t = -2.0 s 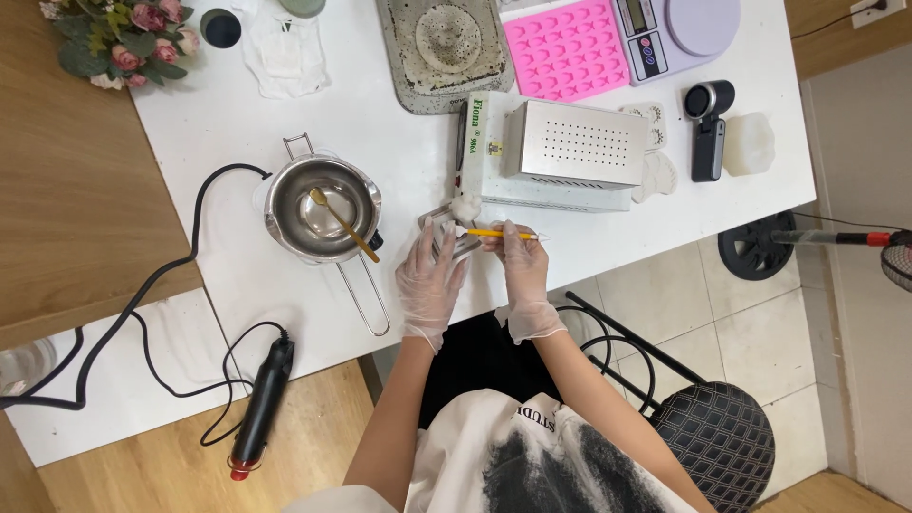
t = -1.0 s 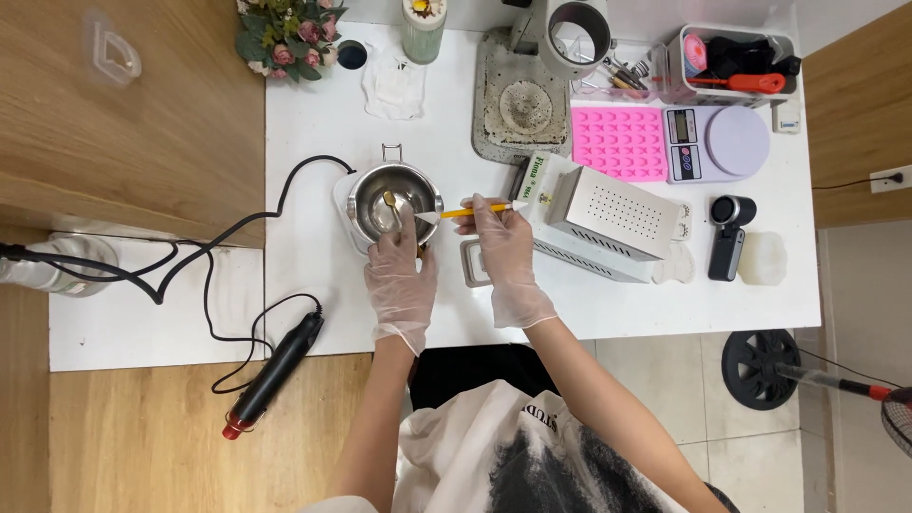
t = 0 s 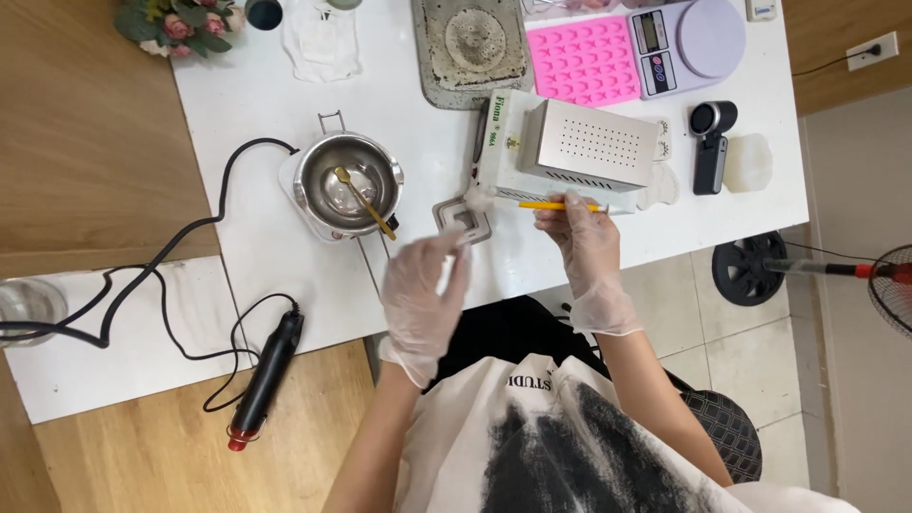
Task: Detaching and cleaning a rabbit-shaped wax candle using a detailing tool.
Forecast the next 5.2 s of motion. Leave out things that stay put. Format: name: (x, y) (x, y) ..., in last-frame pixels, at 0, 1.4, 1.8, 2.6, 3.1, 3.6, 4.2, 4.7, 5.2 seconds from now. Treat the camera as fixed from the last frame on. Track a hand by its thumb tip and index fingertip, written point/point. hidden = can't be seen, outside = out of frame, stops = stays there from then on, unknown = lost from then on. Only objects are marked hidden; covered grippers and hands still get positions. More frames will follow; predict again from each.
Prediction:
yellow detailing tool with white tips: (561, 207) (508, 241) (504, 233) (501, 228) (500, 227) (500, 226) (496, 226) (494, 227) (487, 230)
left hand: (464, 252)/(456, 230) (474, 238)/(451, 194) stops
right hand: (575, 192)/(553, 198) (503, 227)/(502, 236) (498, 216)/(500, 231) (496, 212)/(498, 228) (496, 210)/(496, 225) (495, 210)/(496, 224) (489, 210)/(492, 223) (488, 211)/(489, 224) (480, 214)/(483, 226)

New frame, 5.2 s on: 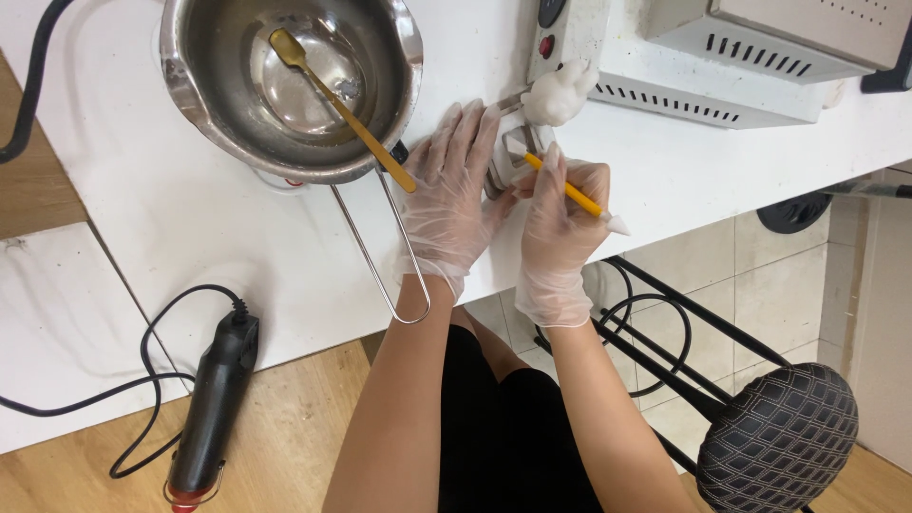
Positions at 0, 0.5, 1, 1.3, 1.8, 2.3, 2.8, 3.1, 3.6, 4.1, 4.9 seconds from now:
yellow detailing tool with white tips: (566, 187) (578, 183) (581, 179) (578, 193) (577, 175) (584, 174) (576, 180) (574, 179) (577, 189) (577, 184) (585, 186)
right hand: (555, 155)/(557, 178) (567, 153)/(569, 175) (569, 149)/(569, 174) (561, 160)/(562, 180) (557, 146)/(563, 169) (572, 140)/(572, 169) (559, 146)/(563, 170) (559, 149)/(560, 170) (559, 155)/(563, 175) (560, 153)/(561, 173) (564, 166)/(573, 168)

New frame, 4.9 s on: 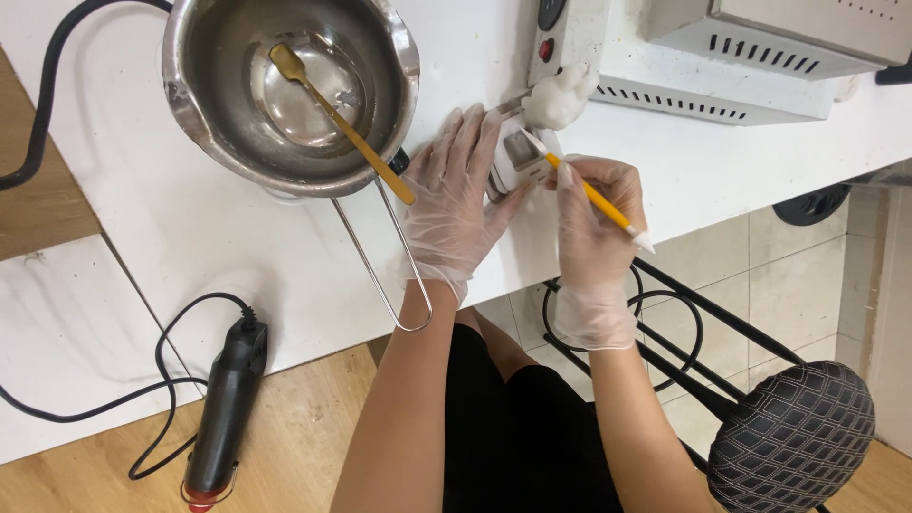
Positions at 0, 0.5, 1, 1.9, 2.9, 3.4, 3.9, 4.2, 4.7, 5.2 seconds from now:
yellow detailing tool with white tips: (590, 192) (621, 205) (631, 181) (589, 186) (580, 189) stops
right hand: (567, 172)/(577, 174) (587, 186)/(596, 185) (603, 160)/(609, 167) (563, 162)/(568, 166) (558, 161)/(564, 168) (562, 161)/(573, 174) (561, 165)/(572, 173) (563, 161)/(572, 169) (561, 161)/(569, 169) (557, 164)/(564, 171)

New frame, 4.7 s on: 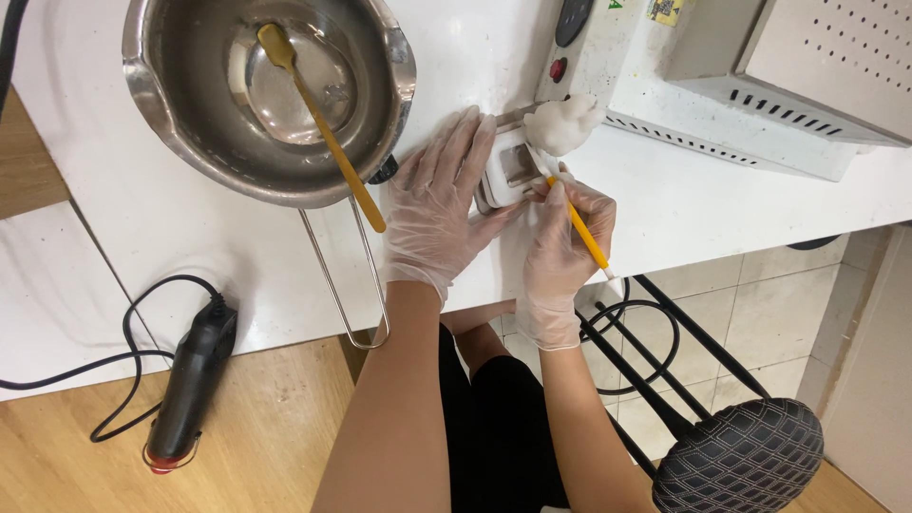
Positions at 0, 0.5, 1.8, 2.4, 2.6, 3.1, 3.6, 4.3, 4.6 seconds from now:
yellow detailing tool with white tips: (577, 219) (575, 221) (571, 224) (584, 218) (587, 212) (610, 212) (690, 258) (680, 218) (675, 210)
white rabbit wax candle on a square base: (529, 154) (529, 154) (529, 154) (529, 154) (529, 154) (529, 154) (529, 154) (506, 155) (508, 168)
left hand: (520, 209)/(487, 120) (520, 211)/(486, 120) (517, 216)/(487, 122) (513, 219)/(478, 123) (513, 215)/(476, 124) (520, 216)/(480, 127) (550, 218)/(500, 121) (568, 167)/(483, 162) (563, 179)/(499, 150)
right hand: (559, 189)/(566, 198) (554, 191)/(560, 200) (547, 191)/(553, 201) (562, 195)/(566, 201) (563, 189)/(570, 198) (584, 201)/(588, 208) (674, 240)/(669, 245) (659, 213)/(653, 212) (653, 199)/(647, 201)

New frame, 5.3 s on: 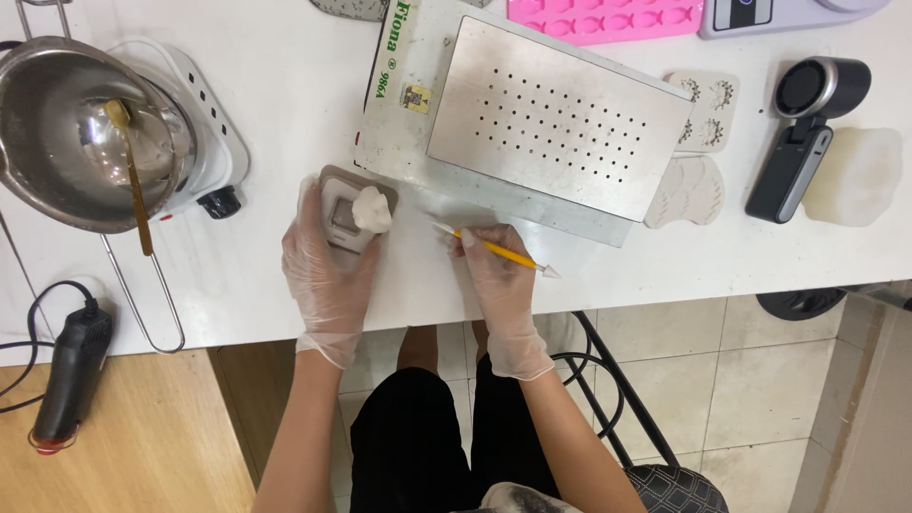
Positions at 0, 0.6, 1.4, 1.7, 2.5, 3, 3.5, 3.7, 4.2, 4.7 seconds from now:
yellow detailing tool with white tips: (493, 248) (456, 246) (442, 249) (444, 246) (449, 245) (521, 325) (578, 389) (588, 402) (601, 419) (609, 435)
white rabbit wax candle on a square base: (355, 212) (366, 224) (362, 220) (358, 218) (338, 226) (364, 281) (375, 294) (370, 308) (364, 327) (364, 327)
left hand: (376, 240)/(306, 181) (372, 258)/(336, 181) (369, 259)/(334, 183) (369, 259)/(331, 183) (372, 263)/(304, 199) (426, 285)/(327, 264) (452, 305)/(342, 272) (445, 307)/(335, 271) (343, 245)/(326, 224) (355, 217)/(345, 211)
right hand: (467, 236)/(468, 239) (426, 233)/(434, 227) (414, 230)/(423, 225) (414, 233)/(423, 227) (422, 230)/(430, 223) (494, 313)/(502, 302) (540, 369)/(549, 355) (551, 382)/(560, 367) (568, 401)/(577, 386) (572, 410)/(581, 396)

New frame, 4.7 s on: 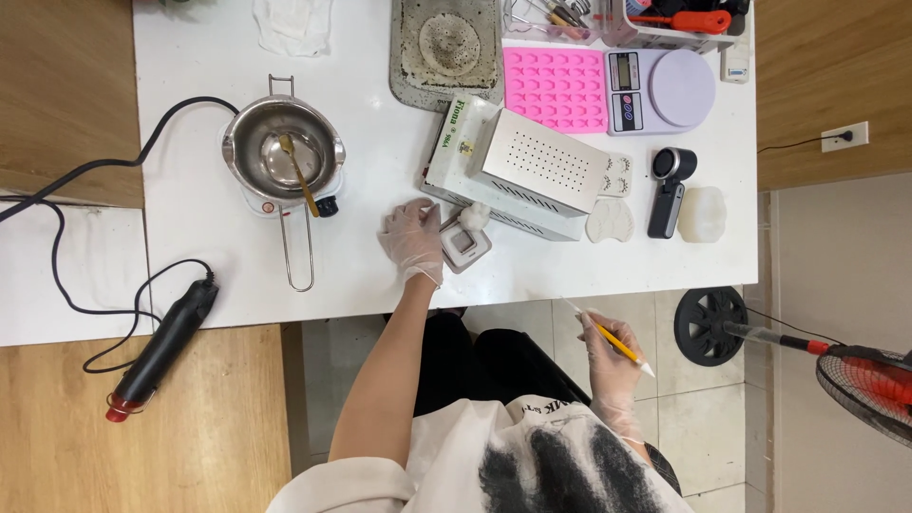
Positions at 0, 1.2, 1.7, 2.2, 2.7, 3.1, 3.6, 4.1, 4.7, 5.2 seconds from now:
yellow detailing tool with white tips: (610, 338) (601, 324) (606, 332) (580, 306) (548, 278) (525, 281) (523, 279) (493, 278) (473, 263) (473, 265)
white rabbit wax candle on a square base: (465, 238) (465, 238) (465, 238) (465, 238) (478, 227) (487, 224) (484, 221) stops
left hand: (437, 211)/(430, 207) (302, 175)/(291, 172) (298, 171)/(294, 166) (457, 270)/(429, 219) (482, 259)/(458, 213) (475, 259)/(463, 213) (479, 258)/(456, 211) (471, 254)/(465, 214) (461, 248)/(465, 210) (460, 248)/(465, 211)
right hand: (585, 322)/(588, 319) (576, 310)/(580, 304) (582, 317)/(586, 311) (558, 294)/(558, 292) (530, 263)/(530, 267) (506, 267)/(509, 276) (509, 265)/(513, 270) (484, 255)/(485, 269) (466, 238)/(466, 246) (469, 238)/(470, 247)

